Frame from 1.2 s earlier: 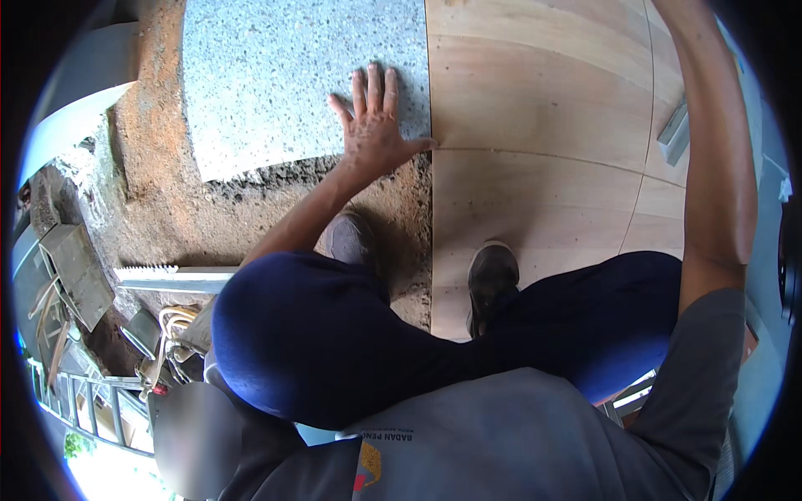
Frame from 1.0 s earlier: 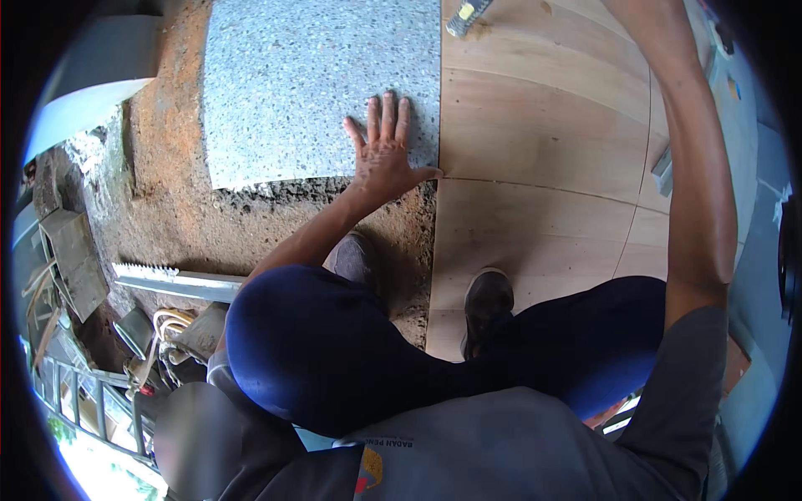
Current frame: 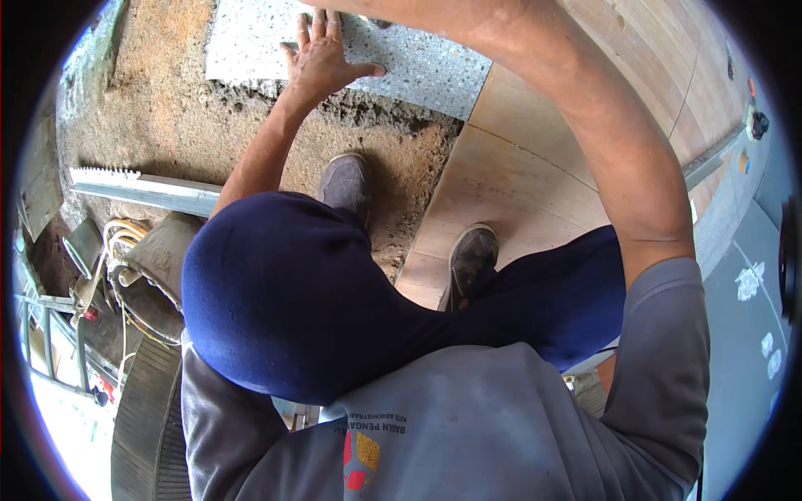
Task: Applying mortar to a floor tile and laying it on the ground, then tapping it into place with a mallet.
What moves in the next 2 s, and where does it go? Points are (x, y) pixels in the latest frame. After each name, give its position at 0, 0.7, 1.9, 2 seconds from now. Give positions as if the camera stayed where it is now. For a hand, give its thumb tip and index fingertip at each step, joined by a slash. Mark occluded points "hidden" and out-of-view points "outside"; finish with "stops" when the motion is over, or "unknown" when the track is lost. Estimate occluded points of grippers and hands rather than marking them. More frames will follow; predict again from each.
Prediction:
small metal-headed mallet: (377, 21) (261, 9) hidden hidden
left hand: (382, 75)/(343, 16) (361, 74)/(302, 9) (331, 47)/(244, 16) (330, 45)/(244, 14)

